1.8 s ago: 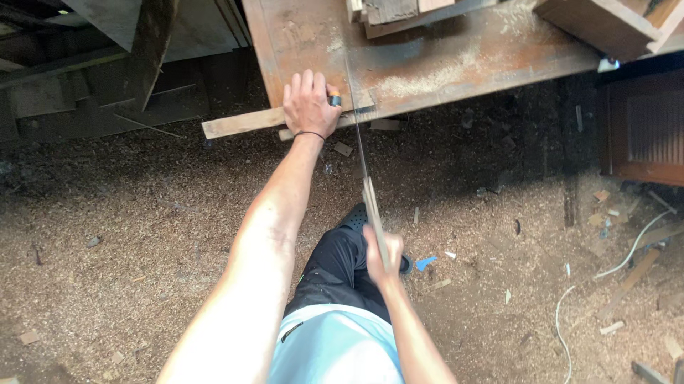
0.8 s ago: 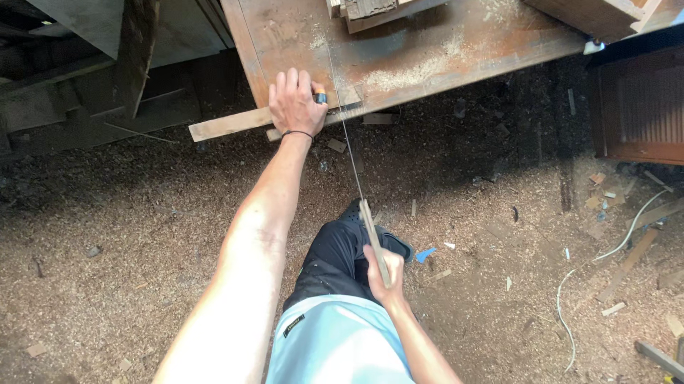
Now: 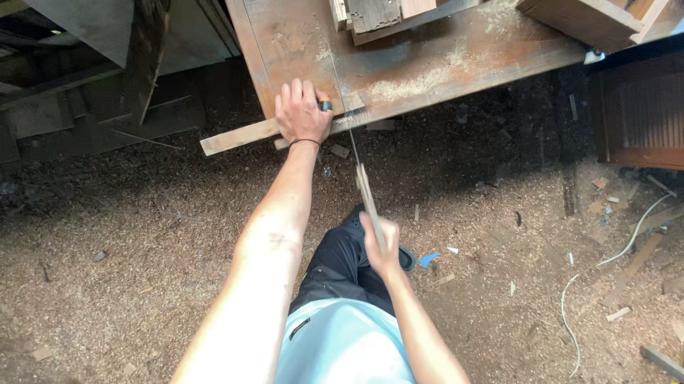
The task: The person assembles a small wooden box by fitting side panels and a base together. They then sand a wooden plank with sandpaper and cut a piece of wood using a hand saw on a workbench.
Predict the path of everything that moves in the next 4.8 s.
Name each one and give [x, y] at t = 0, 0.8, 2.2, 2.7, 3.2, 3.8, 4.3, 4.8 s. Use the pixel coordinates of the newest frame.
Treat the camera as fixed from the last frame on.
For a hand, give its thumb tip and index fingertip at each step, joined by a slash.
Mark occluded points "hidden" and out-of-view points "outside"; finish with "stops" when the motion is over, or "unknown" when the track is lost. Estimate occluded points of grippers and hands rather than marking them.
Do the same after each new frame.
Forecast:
hand saw with wooden handle: [360, 167] [367, 194] [367, 202] [368, 206] [367, 201] [367, 193] [366, 195] [364, 185]
right hand: [364, 216]/[370, 235] [373, 240]/[379, 260] [367, 241]/[369, 251] [369, 244]/[373, 256] [370, 241]/[374, 256] [371, 237]/[376, 252] [368, 237]/[373, 255] [368, 231]/[372, 248]

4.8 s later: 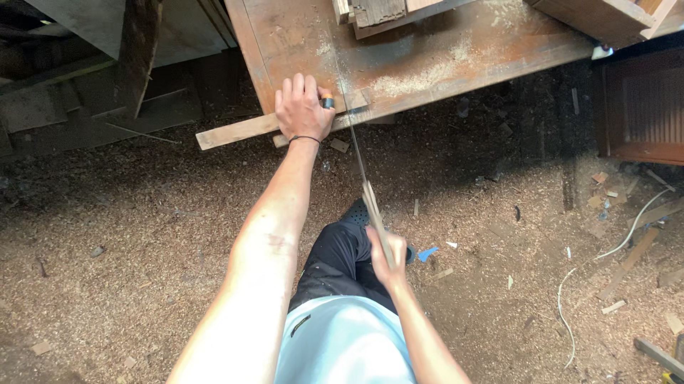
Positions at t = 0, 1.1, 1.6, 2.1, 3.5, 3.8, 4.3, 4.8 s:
hand saw with wooden handle: [366, 183] [369, 208] [377, 220] [394, 196] [367, 169] [357, 144] [361, 159] [361, 171]
right hand: [370, 230]/[373, 247] [372, 253]/[377, 266] [381, 263]/[384, 274] [395, 251]/[394, 254] [374, 219]/[374, 230] [364, 196]/[369, 217] [366, 208]/[367, 224] [365, 221]/[365, 235]

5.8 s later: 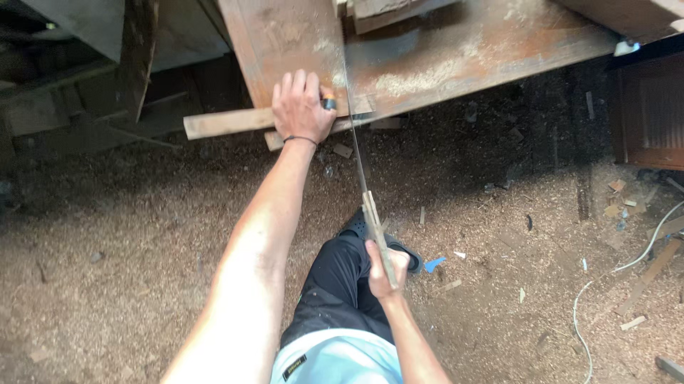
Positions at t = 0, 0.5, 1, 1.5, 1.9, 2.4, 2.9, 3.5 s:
hand saw with wooden handle: [367, 193] [371, 203] [362, 155] [356, 129] [369, 180] [359, 142] [358, 131] [365, 156]
right hand: [370, 240]/[371, 257] [372, 246]/[372, 256] [368, 210]/[369, 228] [361, 187]/[363, 210] [373, 225]/[377, 243] [365, 199]/[370, 222] [364, 193]/[366, 216] [368, 212]/[370, 228]

